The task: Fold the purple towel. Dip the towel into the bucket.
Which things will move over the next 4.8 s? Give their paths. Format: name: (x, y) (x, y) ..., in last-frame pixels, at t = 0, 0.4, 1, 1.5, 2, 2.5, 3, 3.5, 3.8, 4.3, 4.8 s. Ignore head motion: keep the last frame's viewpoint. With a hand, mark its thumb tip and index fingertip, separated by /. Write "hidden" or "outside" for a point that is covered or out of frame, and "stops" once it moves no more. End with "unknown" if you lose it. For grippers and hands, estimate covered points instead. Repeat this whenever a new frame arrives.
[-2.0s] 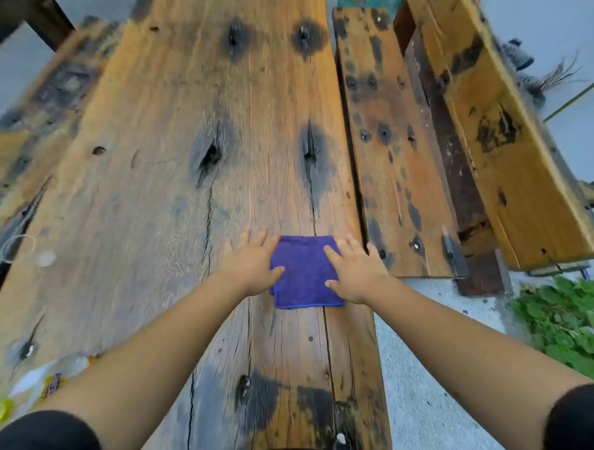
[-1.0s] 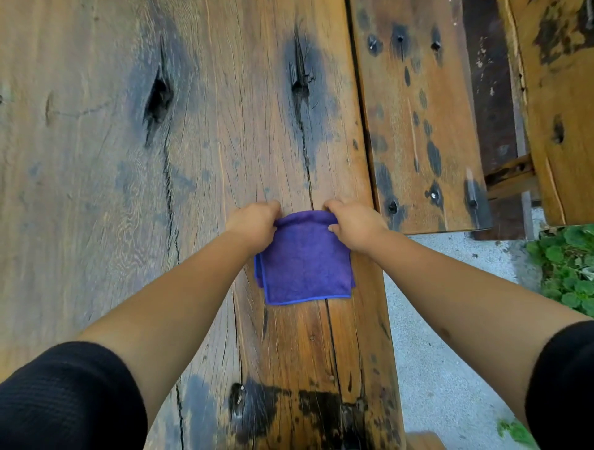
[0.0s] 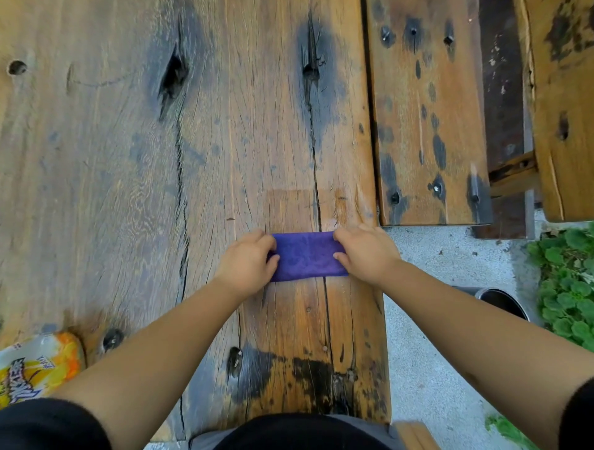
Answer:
purple towel: (309, 256) (305, 260) (310, 253) (334, 255) (393, 386) outside outside outside outside (528, 374) (526, 359)
left hand: (277, 256)/(273, 249) (279, 254)/(274, 254) (302, 237)/(307, 243) (323, 259)/(327, 242) (371, 357)/(366, 353) outside outside outside outside (518, 356)/(517, 351) (473, 331)/(475, 329)
right hand: (334, 252)/(338, 241) (335, 252)/(337, 245) (302, 264)/(303, 239) (334, 256)/(336, 238) (385, 371)/(397, 345) outside outside outside outside (525, 376)/(534, 373) (529, 362)/(537, 358)

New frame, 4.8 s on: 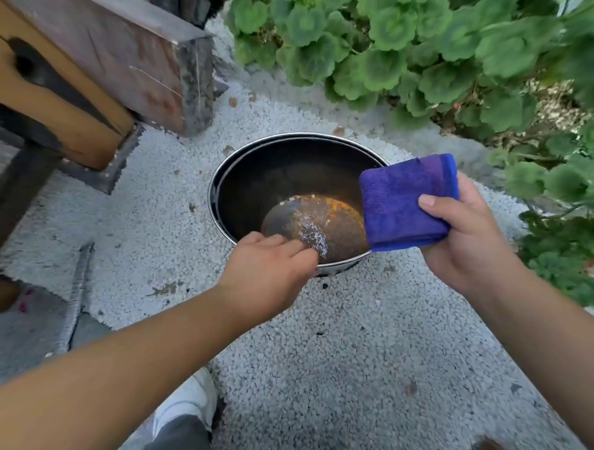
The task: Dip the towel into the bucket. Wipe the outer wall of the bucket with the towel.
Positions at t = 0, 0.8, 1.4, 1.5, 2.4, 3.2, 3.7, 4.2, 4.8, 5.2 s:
purple towel: (407, 202) (433, 161) (242, 208) (238, 207) (308, 222) (299, 193) (314, 190) (225, 208) (313, 208) (297, 200)
black bucket with silver rim: (302, 204) (312, 253) (291, 256) (289, 253) (286, 260) (258, 242) (259, 236) (267, 234) (258, 233) (262, 227)
left hand: (303, 271)/(297, 267) (246, 246)/(231, 257) (225, 243)/(222, 211) (223, 245)/(219, 216) (234, 263)/(234, 229) (220, 228)/(215, 184) (227, 272)/(191, 204) (222, 262)/(192, 204) (203, 267)/(189, 222) (229, 268)/(217, 218)
right hand: (417, 200)/(417, 172) (444, 154)/(472, 114) (222, 239)/(221, 200) (228, 237)/(222, 200) (292, 236)/(305, 201) (292, 199)/(302, 176) (309, 193)/(319, 173) (212, 221)/(223, 190) (305, 213)/(316, 191) (288, 200)/(299, 173)

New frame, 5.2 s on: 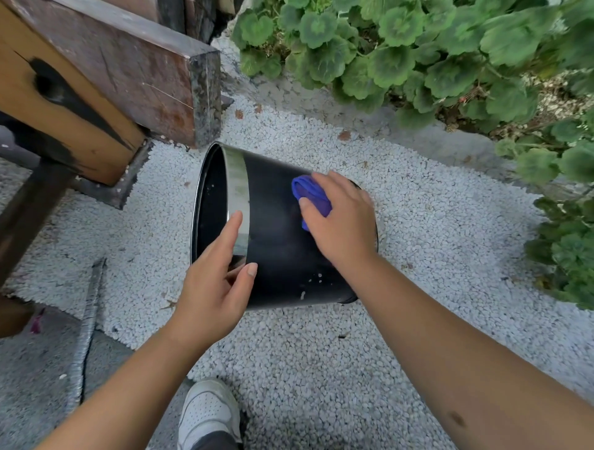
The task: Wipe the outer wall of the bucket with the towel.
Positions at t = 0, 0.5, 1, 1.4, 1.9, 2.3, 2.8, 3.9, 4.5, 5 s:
purple towel: (313, 197) (291, 201) (339, 207) (274, 193) (313, 196) (330, 200) (278, 210) (259, 195) (334, 201) (326, 203)
black bucket with silver rim: (278, 227) (281, 220) (277, 220) (283, 220) (280, 227) (282, 229) (280, 228) (294, 225) (285, 224) (274, 235)
left hand: (251, 267)/(237, 217) (237, 241)/(216, 189) (257, 281)/(223, 215) (260, 241)/(237, 175) (243, 247)/(209, 180) (254, 247)/(221, 185) (240, 245)/(209, 180) (239, 228)/(221, 179) (236, 233)/(203, 179) (244, 289)/(207, 226)
right hand: (305, 196)/(313, 170) (289, 214)/(293, 185) (334, 215)/(340, 190) (269, 198)/(276, 160) (306, 196)/(314, 178) (324, 198)/(329, 181) (274, 221)/(281, 194) (254, 205)/(261, 177) (330, 207)/(335, 186) (321, 207)/(325, 186)

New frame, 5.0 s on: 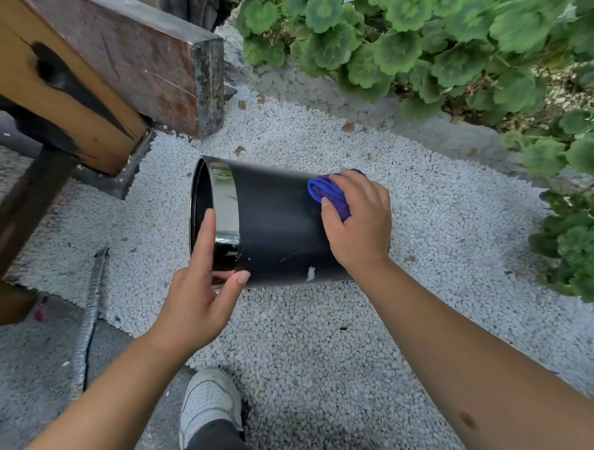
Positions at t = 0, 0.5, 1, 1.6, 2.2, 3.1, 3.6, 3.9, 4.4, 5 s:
purple towel: (331, 193) (264, 174) (356, 174) (271, 173) (360, 183) (348, 156) (254, 180) (315, 176) (359, 176) (259, 194)
black bucket with silver rim: (280, 222) (293, 211) (293, 204) (294, 198) (289, 192) (282, 205) (289, 203) (282, 200) (285, 192) (282, 194)
left hand: (249, 276)/(213, 211) (258, 236)/(236, 155) (247, 223)/(231, 155) (247, 210)/(220, 148) (242, 210)/(225, 150) (254, 208)/(251, 162) (232, 192)/(232, 160) (258, 194)/(240, 161) (282, 186)/(248, 123) (229, 197)/(224, 168)
right hand: (326, 196)/(330, 176) (246, 188)/(257, 152) (348, 180)/(353, 159) (266, 181)/(274, 141) (344, 195)/(351, 167) (348, 165)/(345, 137) (248, 201)/(247, 164) (306, 189)/(311, 157) (350, 185)/(358, 156) (251, 210)/(250, 182)

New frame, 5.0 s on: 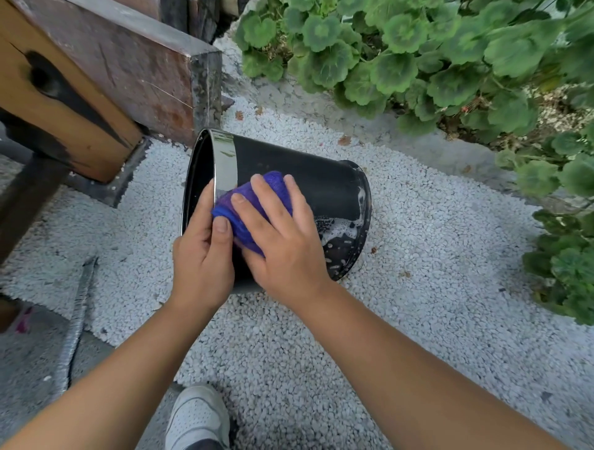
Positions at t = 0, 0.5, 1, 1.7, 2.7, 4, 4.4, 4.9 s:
purple towel: (252, 209) (334, 210) (349, 197) (295, 182) (320, 191) (247, 219) (333, 232) (336, 200)
black bucket with silver rim: (276, 210) (276, 208) (275, 209) (267, 226) (267, 228) (276, 221) (273, 222) (268, 218)
left hand: (221, 214)/(218, 182) (231, 207)/(230, 174) (236, 249)/(233, 192) (237, 238)/(233, 183) (239, 238)/(230, 182) (238, 256)/(234, 196) (236, 260)/(235, 210) (231, 248)/(238, 239)
right hand: (244, 226)/(244, 196) (325, 223)/(332, 190) (340, 209)/(350, 175) (277, 171)/(301, 148) (310, 212)/(317, 185) (247, 243)/(240, 213) (323, 261)/(324, 235) (334, 223)/(332, 196)

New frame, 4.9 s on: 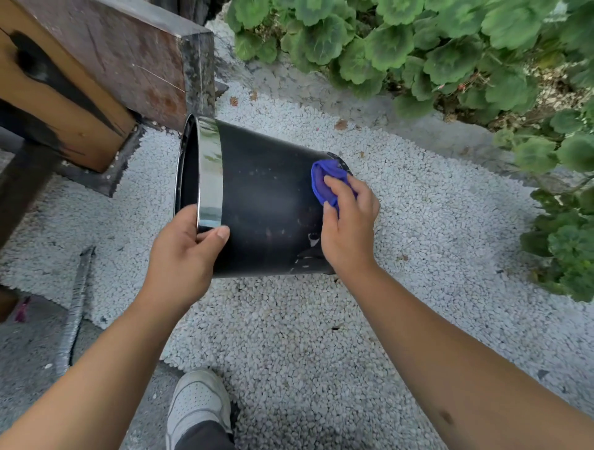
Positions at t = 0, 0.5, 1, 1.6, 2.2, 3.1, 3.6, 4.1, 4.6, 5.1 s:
purple towel: (331, 183) (265, 204) (331, 211) (236, 178) (324, 169) (285, 161) (346, 154) (292, 160) (294, 144) (331, 146)
black bucket with silver rim: (263, 199) (270, 212) (268, 225) (278, 209) (268, 199) (272, 189) (283, 184) (277, 187) (274, 189) (274, 193)
left hand: (225, 230)/(232, 221) (215, 216)/(228, 198) (229, 267)/(218, 208) (223, 190)/(193, 146) (210, 173)/(191, 138) (217, 198)/(211, 147) (241, 187)/(215, 129) (224, 199)/(189, 136) (230, 206)/(195, 146) (235, 211)/(203, 148)
right hand: (329, 206)/(327, 179) (276, 232)/(261, 207) (332, 235)/(329, 212) (250, 206)/(240, 174) (330, 190)/(321, 166) (303, 193)/(283, 166) (344, 182)/(342, 151) (304, 193)/(291, 163) (299, 175)/(293, 138) (336, 166)/(326, 141)

